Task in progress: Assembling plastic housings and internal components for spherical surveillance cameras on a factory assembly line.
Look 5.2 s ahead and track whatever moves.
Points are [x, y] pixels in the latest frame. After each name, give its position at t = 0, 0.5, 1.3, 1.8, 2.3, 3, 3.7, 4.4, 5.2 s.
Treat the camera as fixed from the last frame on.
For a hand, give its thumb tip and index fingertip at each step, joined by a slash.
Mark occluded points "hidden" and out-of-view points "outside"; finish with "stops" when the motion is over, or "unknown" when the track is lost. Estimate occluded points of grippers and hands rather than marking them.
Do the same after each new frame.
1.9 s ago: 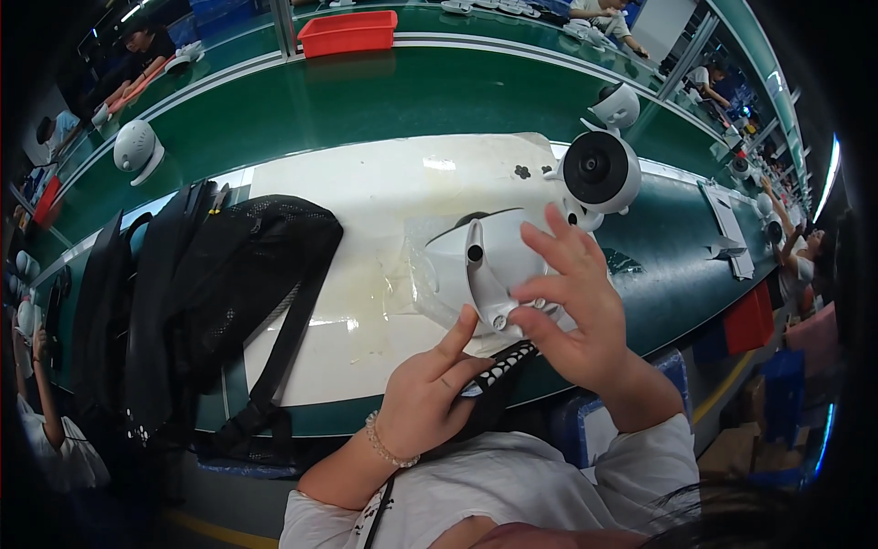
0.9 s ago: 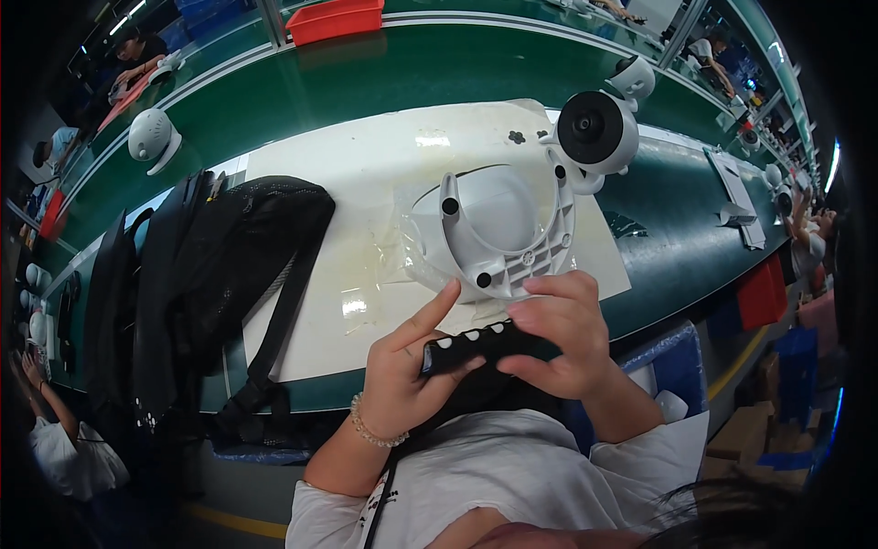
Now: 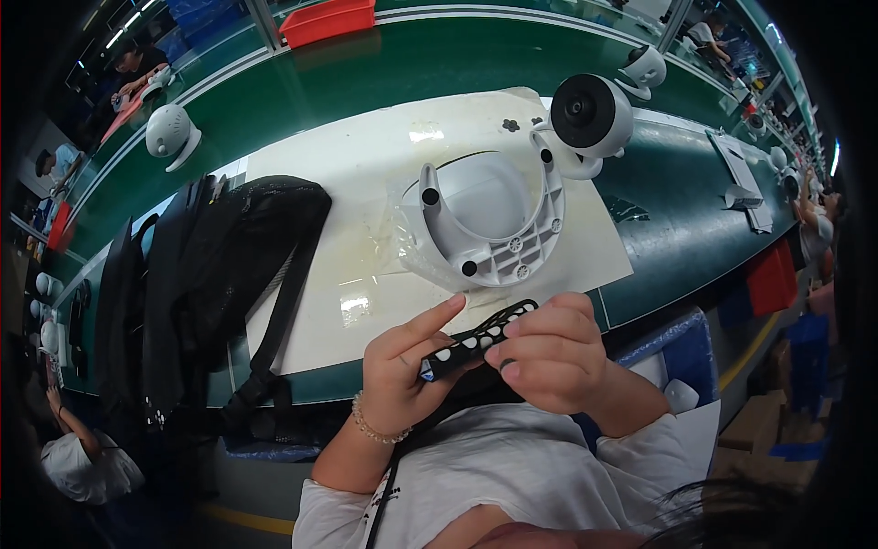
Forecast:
black sheet of adhesive rubber pads: [473, 346] [482, 339] [479, 340] [488, 333] stops
left hand: [473, 360]/[454, 349] [464, 365]/[460, 349] [471, 352]/[457, 338] [475, 342]/[457, 327] [472, 337]/[453, 325] [471, 335]/[447, 328] stops
right hand: [500, 368]/[502, 366] [486, 369]/[506, 388] [519, 330]/[546, 320] [527, 259]/[544, 207] [549, 290]/[588, 253] [540, 285]/[548, 254] [559, 234]/[555, 225] [557, 234]/[554, 224] [551, 217]/[526, 194]

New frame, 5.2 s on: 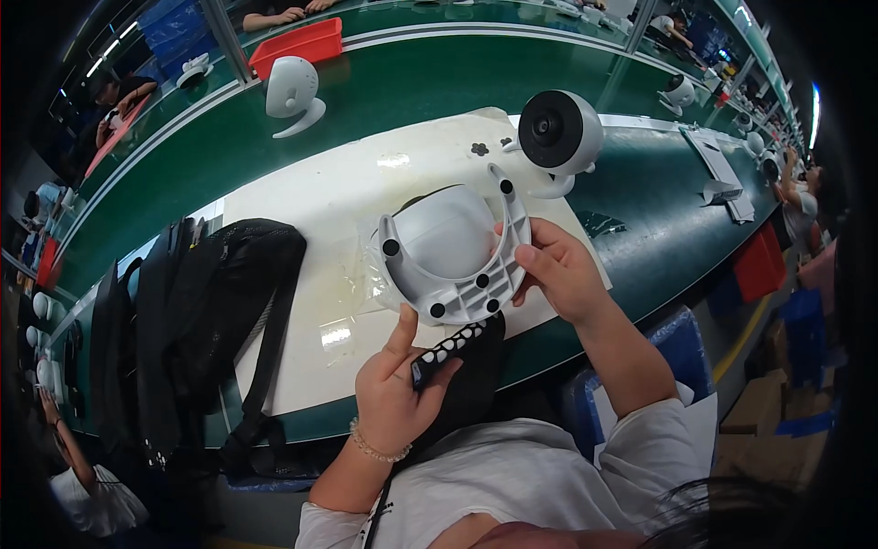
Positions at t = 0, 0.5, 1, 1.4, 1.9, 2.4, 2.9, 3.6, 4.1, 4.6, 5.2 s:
black sheet of adhesive rubber pads: [466, 357] [379, 377] [383, 381] [384, 381] [404, 394] [443, 386] [444, 380] [447, 381] [452, 370] [460, 362] [460, 360]
white spherical camera with stand: [453, 247] [399, 108] [563, 60] stops
white spherical camera with stand: [294, 93] [294, 93] [294, 93] [328, 66] [430, 249] stops
left hand: [448, 364]/[425, 362] [368, 383]/[350, 366] [371, 399]/[352, 388] [376, 400]/[355, 388] [392, 408]/[379, 387] [443, 393]/[418, 361] [429, 387]/[415, 385] [439, 383]/[421, 387] [441, 373]/[422, 362] [437, 367]/[426, 354] [433, 363]/[423, 350]
right hand: [518, 244]/[493, 221] [456, 92]/[452, 99] [369, 129]/[374, 122] [339, 106]/[347, 100] [480, 166]/[463, 181] [476, 381]/[475, 351] [493, 361]/[506, 345] [488, 351]/[525, 352] [519, 198]/[558, 107] [511, 176]/[517, 86] [511, 189]/[513, 111]

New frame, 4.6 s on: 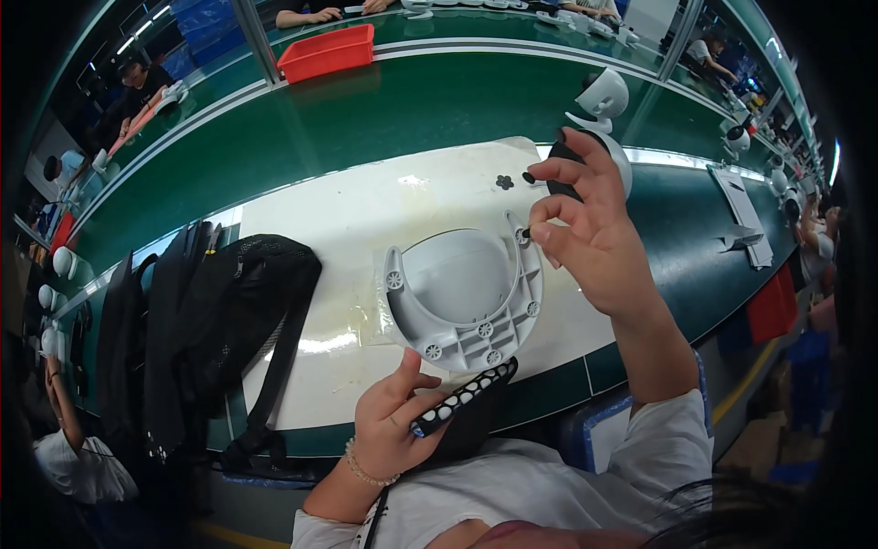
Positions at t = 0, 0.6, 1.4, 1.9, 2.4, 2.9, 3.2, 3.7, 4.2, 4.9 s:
black sheet of adhesive rubber pads: [469, 404] [469, 401] [475, 393] [473, 396] [469, 395] [463, 397] [463, 401] [466, 393] [454, 422] [469, 420]
left hand: [445, 405]/[436, 395] [443, 399]/[434, 389] [454, 402]/[444, 388] [455, 401]/[443, 386] [454, 399]/[439, 383] [447, 399]/[443, 385] [454, 399]/[438, 385] [447, 396]/[440, 381] [449, 422]/[437, 411] [459, 424]/[452, 409]
right hand: [543, 231]/[560, 132] [541, 242]/[553, 163] [413, 286]/[400, 204] [458, 335]/[454, 308] [457, 347]/[454, 339] [467, 352]/[453, 335] [474, 369]/[453, 339] [415, 350]/[404, 260] [493, 420]/[502, 387] [499, 433]/[508, 433]

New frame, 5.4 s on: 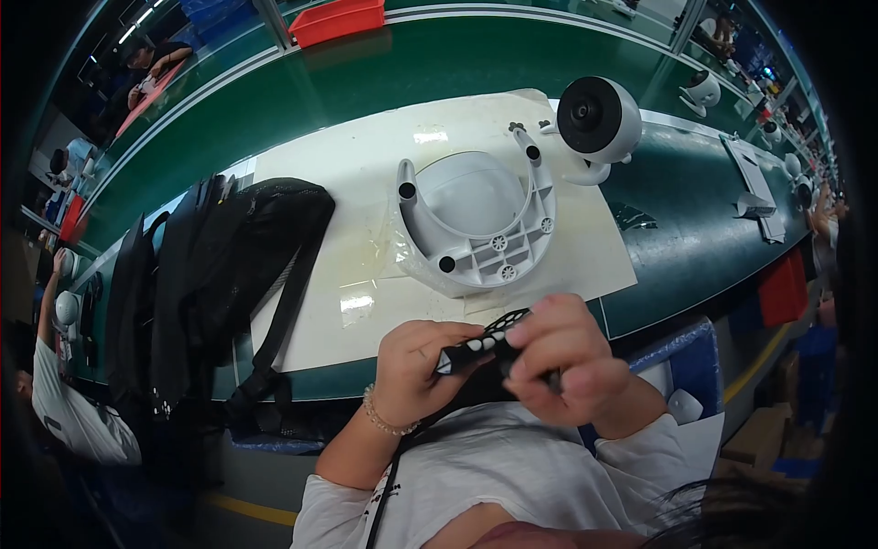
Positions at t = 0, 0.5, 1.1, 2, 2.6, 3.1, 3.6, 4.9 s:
black sheet of adhesive rubber pads: [480, 357] [492, 340] [494, 331] [490, 329] [489, 330] [494, 329] [489, 331] [440, 336]
white spherical camera with stand: [472, 214] [472, 214] [472, 214] [472, 214] [472, 214] [472, 214] [472, 214] [459, 39]
left hand: [477, 361]/[474, 342] [472, 362]/[476, 341] [480, 340]/[466, 326] [475, 337]/[454, 325] [476, 335]/[457, 323] [473, 334]/[454, 323] [471, 333]/[449, 326] [426, 343]/[413, 318]
right hand: [502, 379]/[533, 379] [495, 389]/[489, 392] [519, 252]/[544, 159] [529, 279]/[554, 223] [538, 300]/[537, 279] [558, 238]/[560, 232] [565, 249]/[565, 205] [461, 93]/[466, 91]

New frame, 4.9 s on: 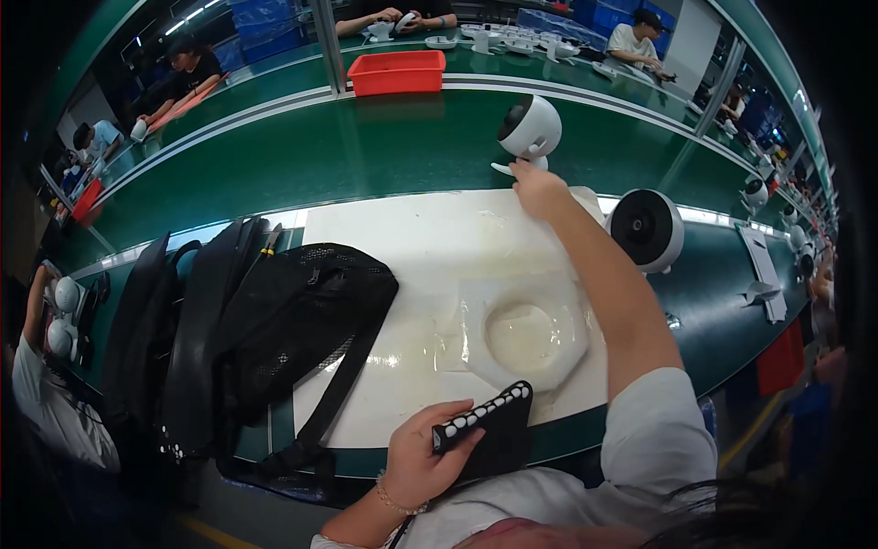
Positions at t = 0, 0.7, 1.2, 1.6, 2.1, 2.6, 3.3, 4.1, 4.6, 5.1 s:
black sheet of adhesive rubber pads: [491, 428] [480, 425] [490, 443] [498, 447] [507, 440] [503, 442] [505, 452] [511, 453] [534, 432] [529, 433]
white spherical camera with stand: [528, 132] [699, 200] stops
white spherical camera with stand: [645, 231] [651, 216] [552, 328] stops
left hand: [477, 434]/[467, 410] [464, 420]/[454, 403] [474, 446]/[477, 424] [486, 452]/[484, 433] [489, 443]/[479, 427] [490, 443]/[483, 437] [496, 450]/[488, 443] [496, 453]/[495, 440] [512, 437]/[512, 425] [505, 437]/[508, 419]
right hand: [515, 183]/[518, 180] [632, 260]/[635, 252] [607, 250]/[584, 263] [561, 443]/[594, 408] [552, 425]/[557, 407] [551, 426]/[560, 412] [544, 439]/[551, 434] [540, 452]/[555, 461] [608, 272]/[630, 199] [612, 272]/[639, 196]

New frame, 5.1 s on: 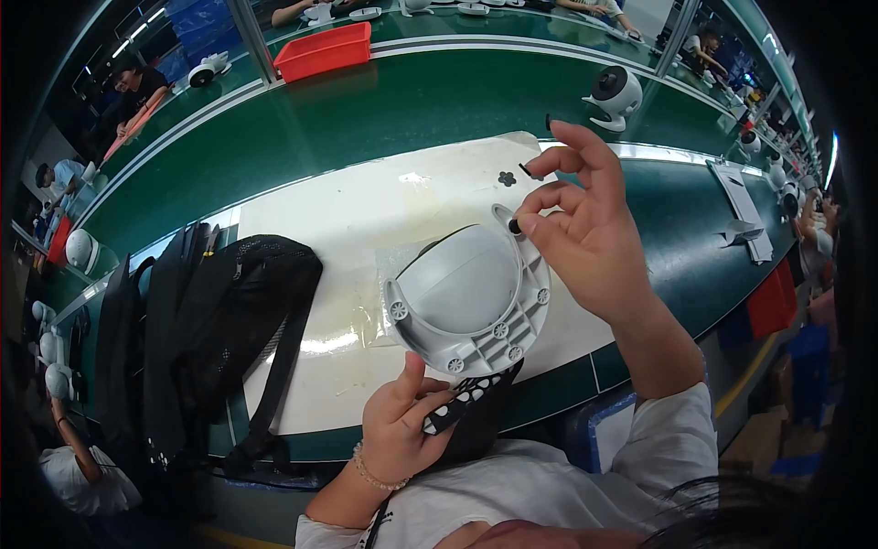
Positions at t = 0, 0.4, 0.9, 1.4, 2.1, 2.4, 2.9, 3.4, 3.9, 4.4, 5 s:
right hand: [534, 221]/[552, 126] [539, 259]/[508, 232] [455, 303]/[430, 228] [436, 311]/[393, 268] [474, 354]/[479, 355] [476, 371]/[473, 355] [468, 413]/[465, 397] [476, 414]/[484, 423] [483, 419]/[491, 438] [520, 335]/[562, 268] [519, 383]/[488, 378]

